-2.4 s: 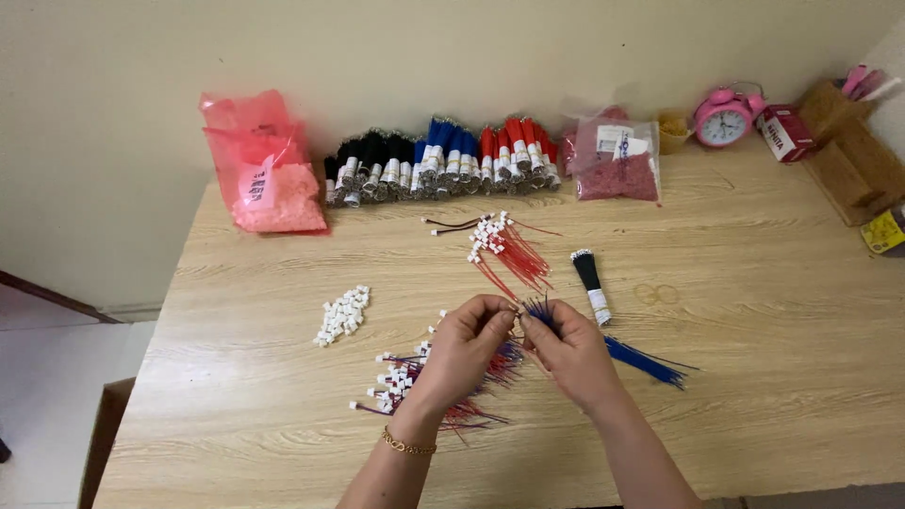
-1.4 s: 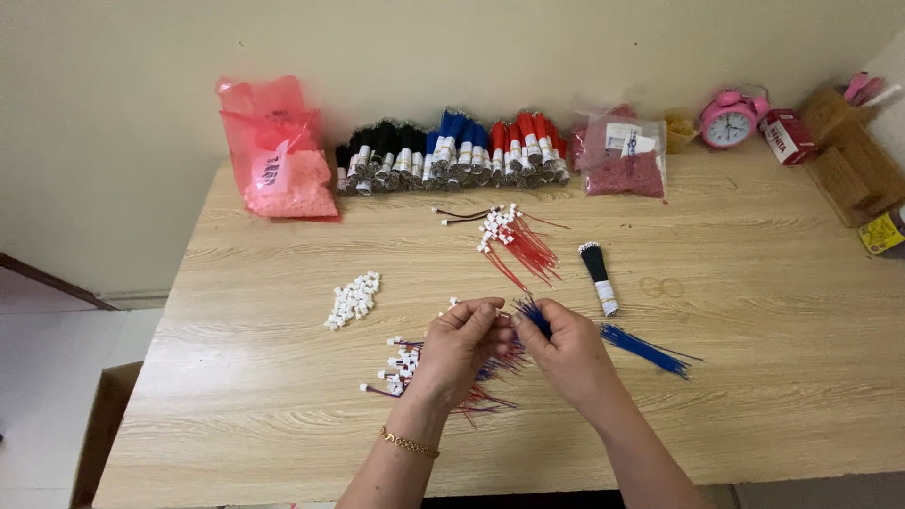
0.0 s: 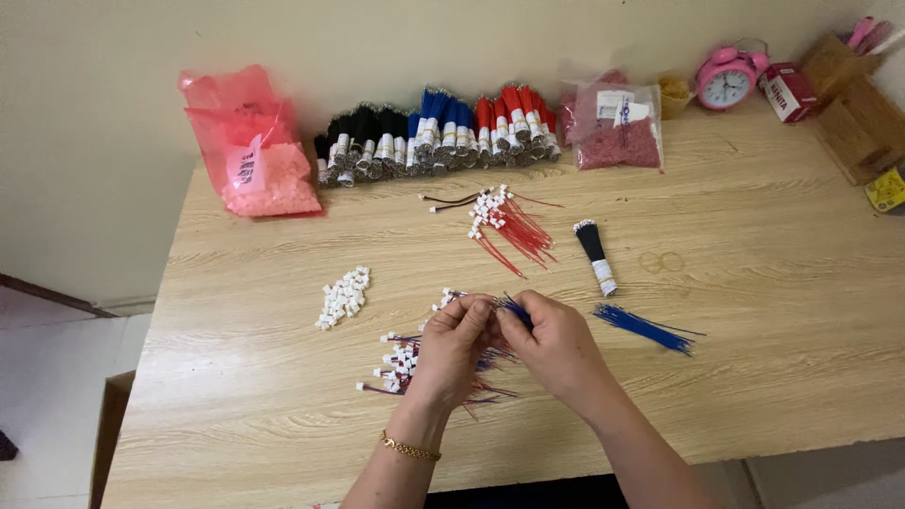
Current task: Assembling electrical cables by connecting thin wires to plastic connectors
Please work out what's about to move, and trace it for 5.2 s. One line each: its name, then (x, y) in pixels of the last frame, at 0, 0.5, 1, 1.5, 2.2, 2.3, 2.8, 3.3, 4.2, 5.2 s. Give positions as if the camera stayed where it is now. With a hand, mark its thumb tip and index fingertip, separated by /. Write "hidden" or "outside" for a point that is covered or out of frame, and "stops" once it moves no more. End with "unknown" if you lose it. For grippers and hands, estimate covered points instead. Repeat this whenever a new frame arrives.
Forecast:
handful of blue wires: (518, 312) (507, 296) (553, 249) (549, 266) (535, 292) (533, 301) (529, 309) (524, 311) (554, 266) (522, 286)
red wire with white connector: (496, 254) (496, 254) (496, 254) (493, 242) (507, 302) (506, 305) (501, 305) (504, 307) hidden hidden
red wire with white connector: hidden hidden hidden hidden hidden hidden hidden hidden (501, 247) (504, 278)
left hand: (484, 302)/(493, 302) (480, 297)/(488, 301) (462, 256)/(458, 245) (472, 244)/(467, 237) (497, 303)/(503, 303) (499, 304)/(506, 305) (483, 306)/(497, 299) (489, 311)/(500, 302) (484, 250)/(484, 242) (495, 285)/(499, 275)
right hand: (502, 313)/(506, 323) (493, 298)/(497, 307) (544, 251)/(541, 261) (530, 273)/(527, 273) (515, 301)/(513, 300) (512, 306)/(511, 302) (509, 312)/(513, 316) (506, 317)/(518, 323) (553, 267)/(550, 280) (510, 288)/(507, 290)

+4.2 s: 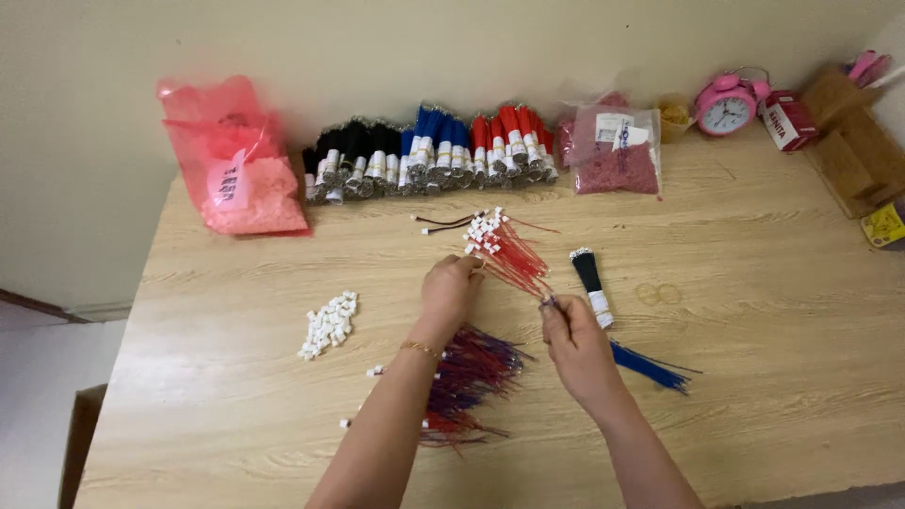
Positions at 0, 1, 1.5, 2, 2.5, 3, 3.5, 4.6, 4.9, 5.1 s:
handful of blue wires: (553, 305) (520, 330) (528, 351) (528, 359) (528, 358) (516, 336) (549, 302) (542, 349) (543, 354) (542, 359)
red wire with white connector: (496, 274) (501, 322) (495, 339) (492, 349) (493, 353) hidden hidden hidden hidden hidden
red wire with white connector: hidden hidden hidden hidden hidden hidden (490, 274) (514, 348) (511, 344) (507, 344)
left hand: (479, 277)/(478, 269) (492, 330)/(496, 319) (483, 343)/(489, 327) (481, 352)/(481, 334) (482, 352)/(481, 335) (481, 337)/(480, 321) (473, 260)/(464, 250) (500, 340)/(508, 335) (491, 346)/(496, 332) (495, 352)/(495, 334)
right hand: (553, 308)/(548, 319) (507, 332)/(504, 333) (502, 348)/(499, 346) (507, 362)/(510, 354) (504, 357)/(512, 357) (509, 334)/(504, 339) (542, 303)/(536, 307) (521, 352)/(517, 347) (522, 359)/(518, 354) (520, 363)/(517, 358)

